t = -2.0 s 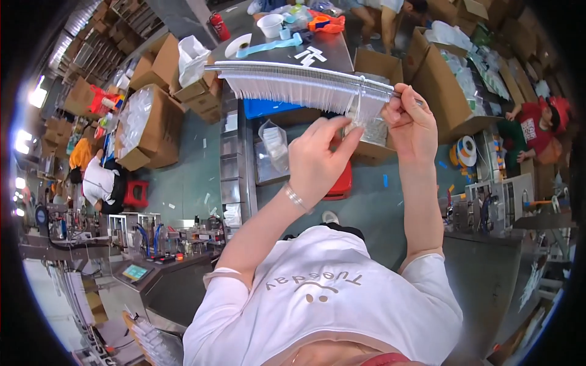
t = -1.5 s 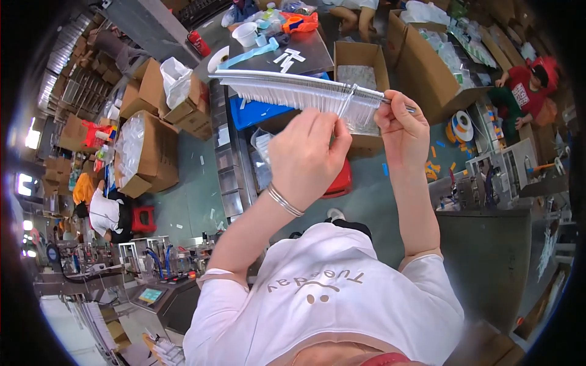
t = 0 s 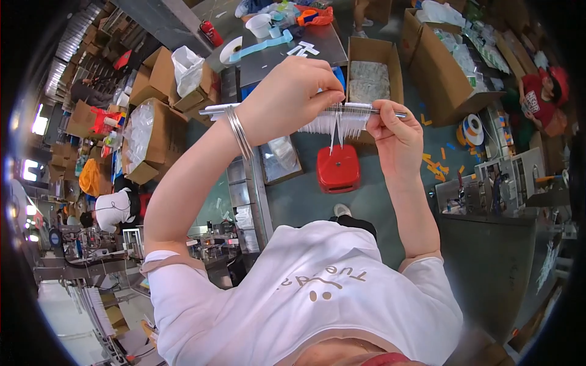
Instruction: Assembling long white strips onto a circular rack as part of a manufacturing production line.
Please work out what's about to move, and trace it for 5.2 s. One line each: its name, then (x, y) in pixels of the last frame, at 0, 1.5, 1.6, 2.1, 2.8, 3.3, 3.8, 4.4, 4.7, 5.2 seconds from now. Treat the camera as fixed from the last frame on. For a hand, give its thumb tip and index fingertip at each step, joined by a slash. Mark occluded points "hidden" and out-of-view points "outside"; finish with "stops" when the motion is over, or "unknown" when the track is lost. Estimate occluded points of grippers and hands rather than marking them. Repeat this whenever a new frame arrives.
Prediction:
long metal rod: (322, 109) (323, 97) (325, 100) (289, 126) (170, 202) (103, 252) (83, 270) (93, 291) (98, 311) (96, 295)
bunch of white strips: (320, 122) (314, 109) (320, 108) (282, 136) (158, 231) (104, 273) (88, 276) (99, 297) (105, 324) (108, 326)
left hand: (340, 101)/(336, 98) (220, 49)/(217, 36) (177, 89)/(184, 84) (178, 145)/(183, 135) (148, 231)/(147, 227) (111, 291)/(108, 290) (100, 310)/(94, 309) (111, 322)/(108, 329) (124, 315)/(121, 325) (120, 311)/(118, 315)
right hand: (391, 104)/(378, 104) (409, 103)/(399, 99) (409, 102)/(399, 99) (380, 112)/(369, 113) (224, 137)/(221, 133) (97, 173)/(99, 182) (73, 213)/(74, 219) (84, 257)/(84, 259) (93, 289)/(93, 292) (89, 273)/(91, 274)

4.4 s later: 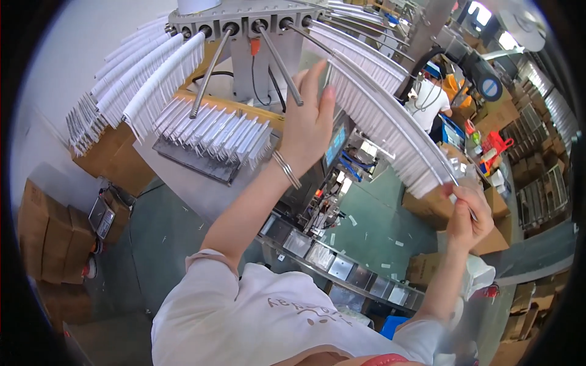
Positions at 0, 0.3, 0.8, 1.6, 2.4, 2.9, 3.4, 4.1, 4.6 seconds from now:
long metal rod: (405, 124) (367, 86) (391, 111) (430, 164) (207, 261) (107, 202) (113, 132) (130, 140) (131, 140)
bunch of white strips: (389, 133) (336, 77) (329, 75) (328, 67) (305, 66) (305, 66) hidden hidden hidden
bunch of white strips: hidden hidden hidden hidden hidden hidden hidden (165, 110) (114, 152)
left hand: (332, 91)/(324, 67) (326, 135)/(316, 108) (338, 136)/(335, 127) (376, 111)/(367, 114) (254, 244)/(257, 215) (116, 155)/(118, 151) (119, 146)/(114, 128) (157, 118)/(170, 108) (120, 147)/(129, 137)
right hand: (457, 199)/(455, 187) (407, 128)/(402, 119) (431, 151)/(427, 150) (465, 255)/(466, 240) (258, 220)/(268, 200) (110, 257)/(100, 235) (104, 181)/(110, 170) (80, 171)/(88, 178) (87, 172)/(97, 178)

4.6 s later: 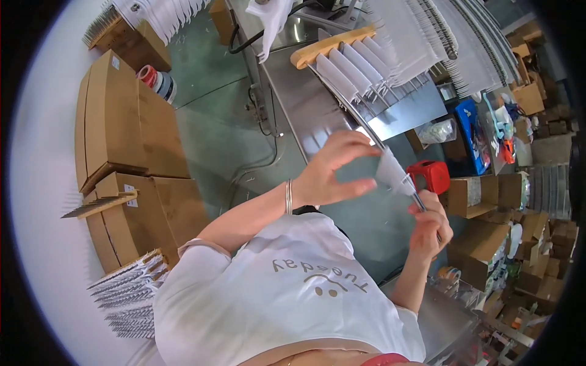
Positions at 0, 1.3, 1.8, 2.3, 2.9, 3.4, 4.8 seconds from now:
long metal rod: (375, 137) (392, 123) (416, 163) (430, 228) (451, 239) (483, 179) (486, 75)
bunch of white strips: (394, 172) (388, 122) (402, 149) (428, 214) (460, 243) (478, 181) (501, 76)
left hand: (363, 172)/(362, 142) (344, 83)/(337, 70) (349, 101)/(346, 88) (431, 145)/(432, 153) (480, 216)/(478, 219) (468, 196)/(468, 193) (491, 85)/(489, 83)
right hand: (433, 225)/(417, 218) (435, 176)/(427, 179) (441, 210)/(434, 212) (423, 282)/(429, 279) (486, 221)/(481, 221) (496, 155)/(493, 157) (515, 69)/(510, 67)

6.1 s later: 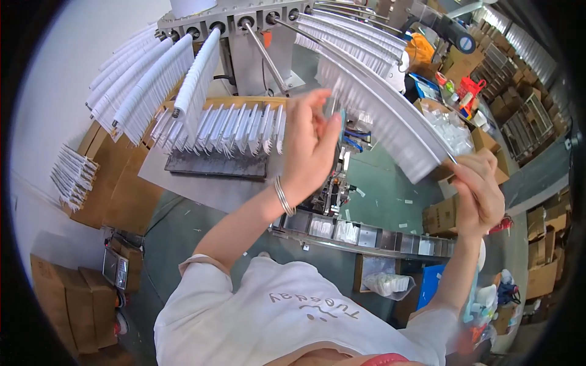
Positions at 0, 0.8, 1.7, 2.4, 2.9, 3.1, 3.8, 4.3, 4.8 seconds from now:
long metal rod: (403, 105) (388, 101) (427, 166) (267, 322) (201, 348) (162, 316) (142, 169) (117, 166) (129, 188)
bunch of white strips: (385, 119) (320, 65) (307, 62) hidden hidden hidden hidden hidden hidden
left hand: (337, 119)/(328, 94) (334, 131)/(331, 122) (398, 168)/(386, 158) (288, 354)/(313, 346) (244, 349)/(254, 351) (197, 316)/(208, 313) (171, 139)/(175, 124) (174, 125)/(184, 115) (165, 139)/(171, 133)
right hand: (454, 182)/(461, 167) (412, 130)/(407, 121) (484, 252)/(468, 239) (316, 358)/(323, 347) (146, 320)/(146, 328) (124, 311)/(135, 319) (116, 245)/(124, 239) (116, 195)/(120, 194) (119, 221)/(123, 219)

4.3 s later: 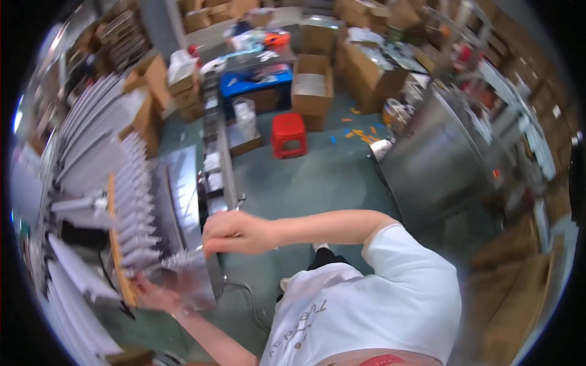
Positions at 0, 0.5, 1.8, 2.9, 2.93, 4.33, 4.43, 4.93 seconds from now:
long metal rod: (179, 260) (203, 244) (170, 228) (195, 201) (195, 200) (208, 200) (226, 197) (341, 171)
bunch of white strips: hidden hidden (163, 236) (218, 198) (218, 197) (205, 205) (218, 207) (338, 159)
left hand: (146, 271)/(135, 266) (158, 268)/(153, 268) (152, 254)/(149, 248) (195, 217)/(194, 209) (195, 217)/(194, 209) (165, 236)/(161, 231) (170, 235)/(169, 226) (311, 126)/(315, 130)
right hand: (213, 247)/(214, 251) (241, 228)/(240, 235) (223, 194)/(227, 202) (262, 164)/(261, 177) (265, 162)/(263, 176) (248, 168)/(255, 180) (273, 176)/(278, 183) (371, 200)/(361, 195)

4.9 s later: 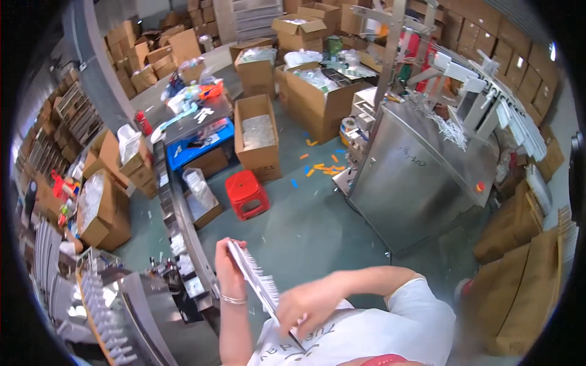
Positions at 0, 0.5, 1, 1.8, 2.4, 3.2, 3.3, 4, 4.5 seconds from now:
long metal rod: (263, 295) (248, 262) (199, 242) (195, 138) (155, 146) (90, 188) (80, 189) (68, 205) (68, 204)
bunch of white strips: (257, 282) (250, 256) (203, 243) (200, 140) (160, 142) (95, 196) (84, 198) (72, 207) (72, 210)
left hand: (226, 238)/(232, 242) (224, 206)/(234, 204) (168, 225)/(175, 225) (174, 187)/(173, 186) (129, 195)/(128, 192) (75, 229)/(70, 227) (65, 234)/(61, 232) (57, 217)/(57, 215) (55, 216)/(57, 214)
right hand: (297, 329)/(285, 325) (226, 202)/(225, 209) (182, 190)/(183, 197) (206, 106)/(205, 112) (184, 103)/(181, 105) (124, 126)/(120, 133) (116, 128)/(111, 134) (87, 176)/(82, 177) (88, 180)/(81, 180)

